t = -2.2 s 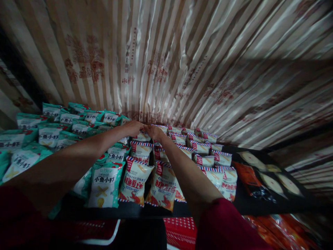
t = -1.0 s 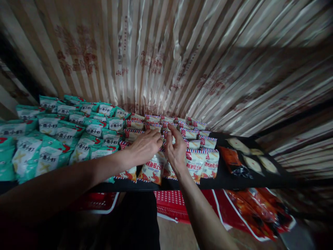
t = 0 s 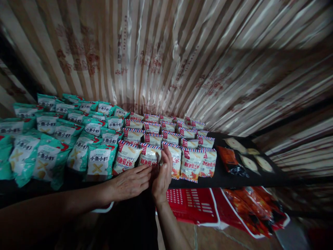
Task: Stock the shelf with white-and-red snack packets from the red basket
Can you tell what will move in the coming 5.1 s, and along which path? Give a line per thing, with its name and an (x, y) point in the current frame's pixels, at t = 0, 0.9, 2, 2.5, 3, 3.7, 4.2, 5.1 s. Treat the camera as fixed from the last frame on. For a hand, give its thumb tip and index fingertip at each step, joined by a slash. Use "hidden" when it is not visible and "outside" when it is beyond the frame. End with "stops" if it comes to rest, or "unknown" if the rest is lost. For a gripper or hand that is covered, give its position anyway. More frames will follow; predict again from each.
left hand: (146, 185)/(152, 182) (147, 156)/(156, 150) (139, 148)/(146, 140) (144, 139)/(146, 137) (147, 137)/(147, 140) (143, 129)/(147, 131) (142, 130)/(145, 131) (142, 132)/(148, 135)
right hand: (166, 165)/(163, 152) (164, 138)/(159, 134) (151, 133)/(149, 135) (150, 133)/(148, 134) (151, 133)/(147, 133) (152, 126)/(148, 122) (150, 122)/(150, 125) (152, 121)/(149, 121)

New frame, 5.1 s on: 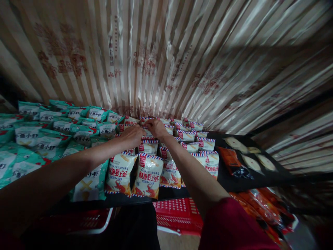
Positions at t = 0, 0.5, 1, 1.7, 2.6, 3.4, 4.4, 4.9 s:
white-and-red snack packet: (171, 173) (171, 173) (171, 173) (171, 173) (171, 173) (171, 173) (169, 165) (167, 166)
left hand: (137, 137)/(143, 140) (146, 130)/(147, 130) (145, 130)/(146, 127) (143, 130)/(145, 127) (143, 129)/(145, 128) (143, 129)/(145, 128) (174, 178)/(179, 167) (171, 192)/(175, 176)
right hand: (147, 124)/(145, 125) (152, 124)/(150, 125) (148, 125)/(150, 126) (149, 126)/(149, 127) (148, 125)/(146, 124) (146, 126)/(146, 126) (184, 157)/(181, 145) (181, 167)/(180, 154)

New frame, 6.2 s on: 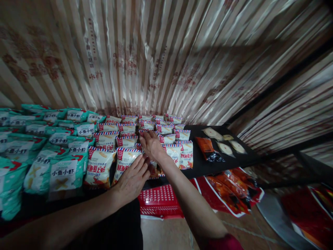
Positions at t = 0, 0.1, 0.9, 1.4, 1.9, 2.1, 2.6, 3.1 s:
right hand: (140, 139)/(139, 138) (140, 138)/(140, 137) (140, 138)/(140, 139) (139, 126)/(141, 124) (138, 126)/(141, 124) (138, 126)/(141, 126) (138, 125)/(141, 125) (137, 122)/(142, 122)

